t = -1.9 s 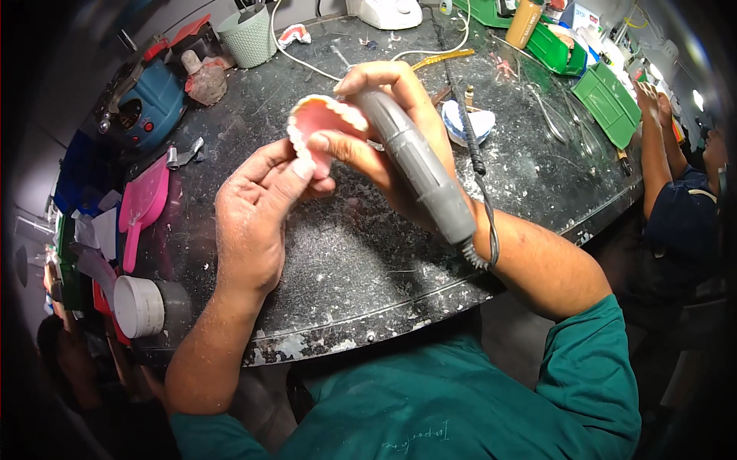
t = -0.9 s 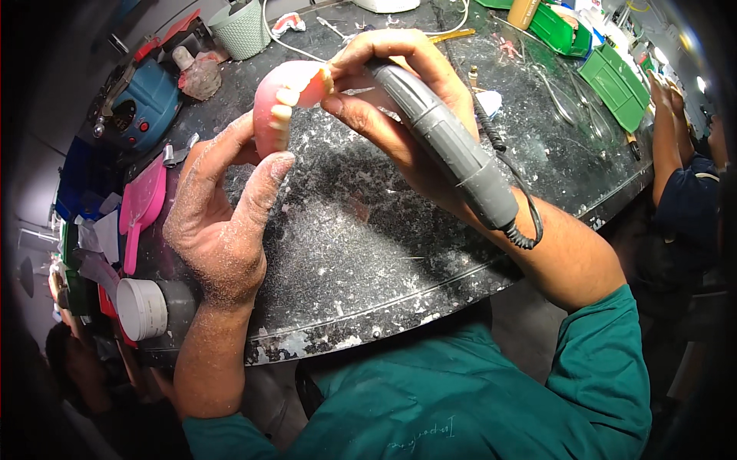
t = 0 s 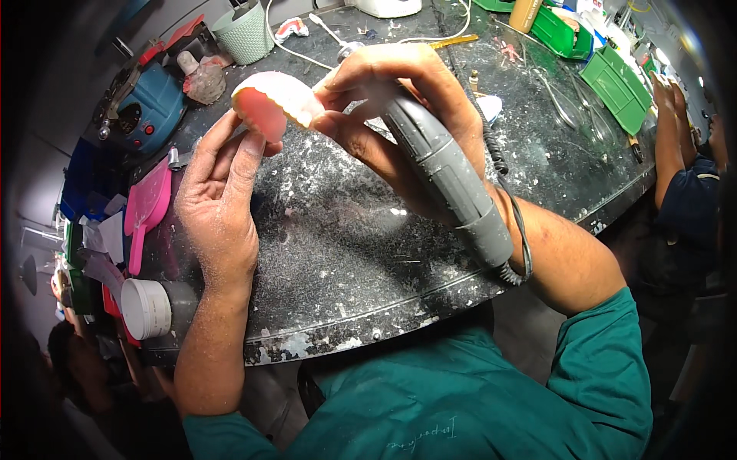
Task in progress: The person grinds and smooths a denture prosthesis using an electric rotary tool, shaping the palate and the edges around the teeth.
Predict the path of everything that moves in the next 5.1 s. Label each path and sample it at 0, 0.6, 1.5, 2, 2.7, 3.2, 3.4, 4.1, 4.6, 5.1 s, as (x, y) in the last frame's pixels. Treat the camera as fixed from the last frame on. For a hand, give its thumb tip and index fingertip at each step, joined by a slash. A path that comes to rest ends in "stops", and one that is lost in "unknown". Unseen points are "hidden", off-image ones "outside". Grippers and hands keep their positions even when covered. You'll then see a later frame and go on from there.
pink denture with white teeth: (274, 103) (274, 97) (268, 98) (273, 96) (273, 94) (287, 89) (333, 88) (334, 85) (286, 98) (286, 99)
gray electric rotary handpiece: (441, 167) (442, 157) (446, 159) (438, 153) (452, 164) (455, 155) (459, 142) (458, 140) (440, 160) (438, 164)
left hand: (253, 138)/(239, 101) (249, 140)/(246, 109) (248, 148)/(227, 107) (254, 155)/(224, 109) (242, 139)/(229, 103) (263, 140)/(245, 100) (285, 140)/(272, 98) (293, 129)/(295, 132) (259, 139)/(275, 141) (261, 144)/(265, 131)
right hand: (324, 128)/(334, 72) (329, 113)/(344, 59) (334, 110)/(344, 53) (345, 106)/(349, 55) (342, 117)/(352, 58) (340, 118)/(359, 58) (368, 115)/(385, 67) (367, 106)/(381, 66) (330, 123)/(346, 69) (331, 126)/(342, 73)

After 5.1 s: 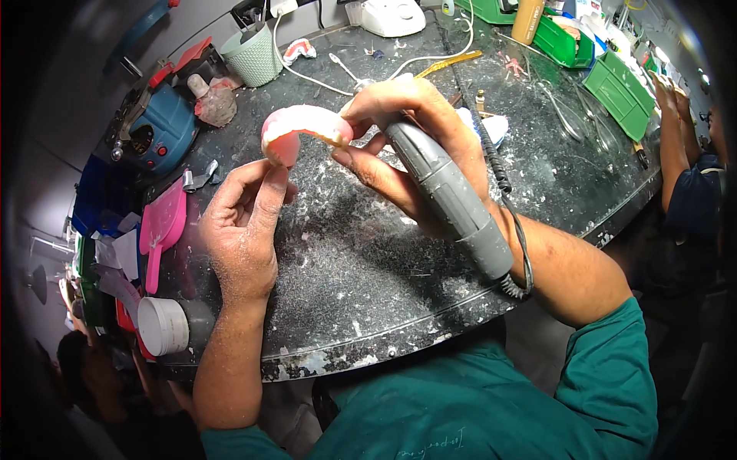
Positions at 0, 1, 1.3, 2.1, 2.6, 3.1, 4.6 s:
pink denture with white teeth: (299, 130) (304, 123) (300, 123) (309, 135) (317, 192) (288, 172) (282, 180)
gray electric rotary handpiece: (447, 192) (448, 181) (448, 182) (447, 178) (436, 173) (449, 197) (436, 251)
left hand: (277, 173)/(279, 159) (285, 191)/(276, 176) (281, 189)/(277, 173) (302, 203)/(295, 190) (311, 211)/(280, 148) (297, 199)/(251, 172) (298, 211)/(250, 186)
right hand: (344, 157)/(353, 107) (347, 144)/(357, 109) (347, 143)/(356, 107) (353, 143)/(353, 110) (341, 166)/(336, 140) (373, 187)/(357, 114) (364, 255)/(336, 207)

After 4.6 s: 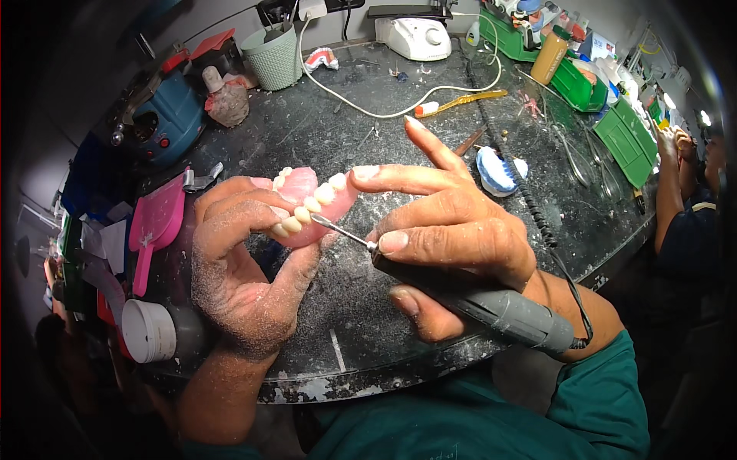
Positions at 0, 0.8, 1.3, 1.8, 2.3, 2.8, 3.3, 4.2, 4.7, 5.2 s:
pink denture with white teeth: (311, 205) (311, 203) (310, 203) (310, 207) (310, 208) (311, 210) (316, 209) (400, 186) (379, 196) (373, 195)
gray electric rotary handpiece: (474, 299) (478, 300) (476, 303) (471, 304) (473, 306) (465, 305) (468, 302) (503, 193) (500, 216) (501, 222)
left hand: (321, 238)/(280, 209) (319, 237)/(278, 209) (316, 239)/(276, 209) (319, 242)/(279, 213) (323, 246)/(284, 216) (327, 245)/(282, 216) (335, 239)/(291, 213) (384, 206)/(371, 156) (375, 209)/(362, 190) (375, 212)/(361, 182)
right hand: (396, 295)/(383, 248) (398, 294)/(387, 250) (394, 296)/(385, 254) (386, 292)/(375, 257) (388, 298)/(374, 263) (382, 299)/(365, 267) (383, 300)/(367, 266) (432, 158)/(435, 140) (418, 192)/(429, 165) (409, 196)/(424, 165)

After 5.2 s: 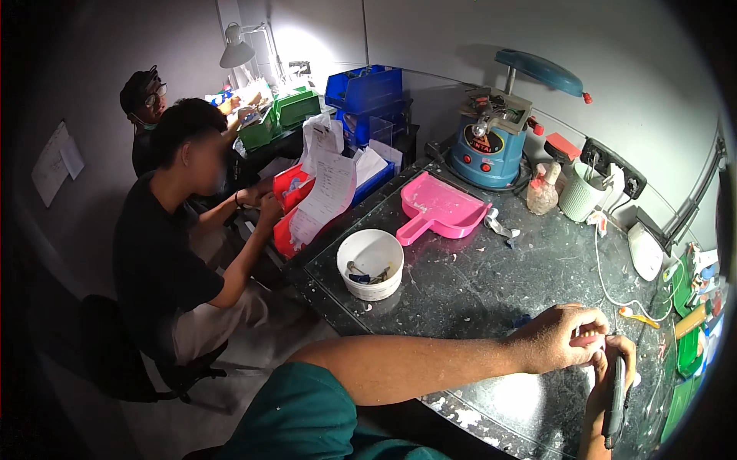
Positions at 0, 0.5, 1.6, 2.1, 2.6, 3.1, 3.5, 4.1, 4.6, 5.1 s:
pink denture with white teeth: (587, 338) (598, 337) (608, 330) (587, 318) (593, 322) stops
gray electric rotary handpiece: (615, 397) (626, 386) (623, 383) (625, 395) (614, 405) (612, 404) (610, 407) stops
left hand: (593, 349)/(598, 330) (602, 338)/(607, 322) (598, 338)/(600, 320) (569, 323)/(583, 298) (578, 333)/(587, 302) (570, 338)/(585, 305) (577, 343)/(589, 317) (578, 340)/(590, 319) stops
right hand: (594, 352)/(609, 342) (615, 340)/(621, 330) (608, 345)/(625, 329) (606, 371)/(634, 348) (589, 392)/(614, 364) (584, 397)/(607, 368) (580, 396)/(603, 371) (578, 394)/(600, 371) stops

